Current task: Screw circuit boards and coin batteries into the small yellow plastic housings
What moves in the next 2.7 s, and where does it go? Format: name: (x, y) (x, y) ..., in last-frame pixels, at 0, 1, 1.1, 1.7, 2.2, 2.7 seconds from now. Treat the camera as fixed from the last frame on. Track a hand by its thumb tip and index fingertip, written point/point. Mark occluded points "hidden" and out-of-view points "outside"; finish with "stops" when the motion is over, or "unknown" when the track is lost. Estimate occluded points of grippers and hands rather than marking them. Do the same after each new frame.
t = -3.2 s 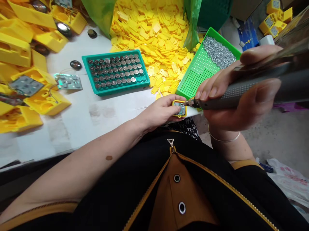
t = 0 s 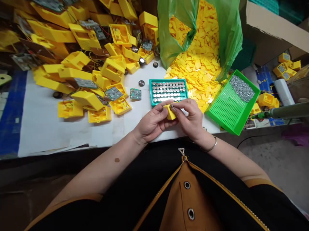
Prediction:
silver coin battery: (172, 106) hidden hidden (179, 108) (188, 104) (184, 115)
left hand: (170, 109)/(171, 102) (176, 113)/(175, 104) (177, 114)/(176, 104) (173, 111)/(175, 102) (173, 111)/(176, 102) (171, 124)/(175, 115)
right hand: (173, 108)/(170, 108) (180, 108)/(177, 108) (180, 109)/(178, 109) (179, 110)/(179, 111) (187, 105)/(188, 107) (184, 118)/(183, 118)

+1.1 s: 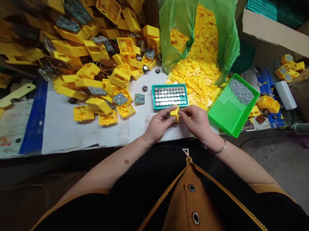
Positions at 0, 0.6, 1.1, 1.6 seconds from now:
small yellow housing with circuit board: (175, 114) (174, 116) (174, 116) (169, 118)
silver coin battery: hidden (178, 113) (187, 109) (184, 118)
left hand: (177, 118)/(176, 108) (173, 115)/(175, 107) (173, 115)/(176, 107) (172, 127)/(176, 118)
right hand: (180, 113)/(178, 113) (179, 115)/(178, 115) (186, 111)/(187, 111) (184, 121)/(183, 121)

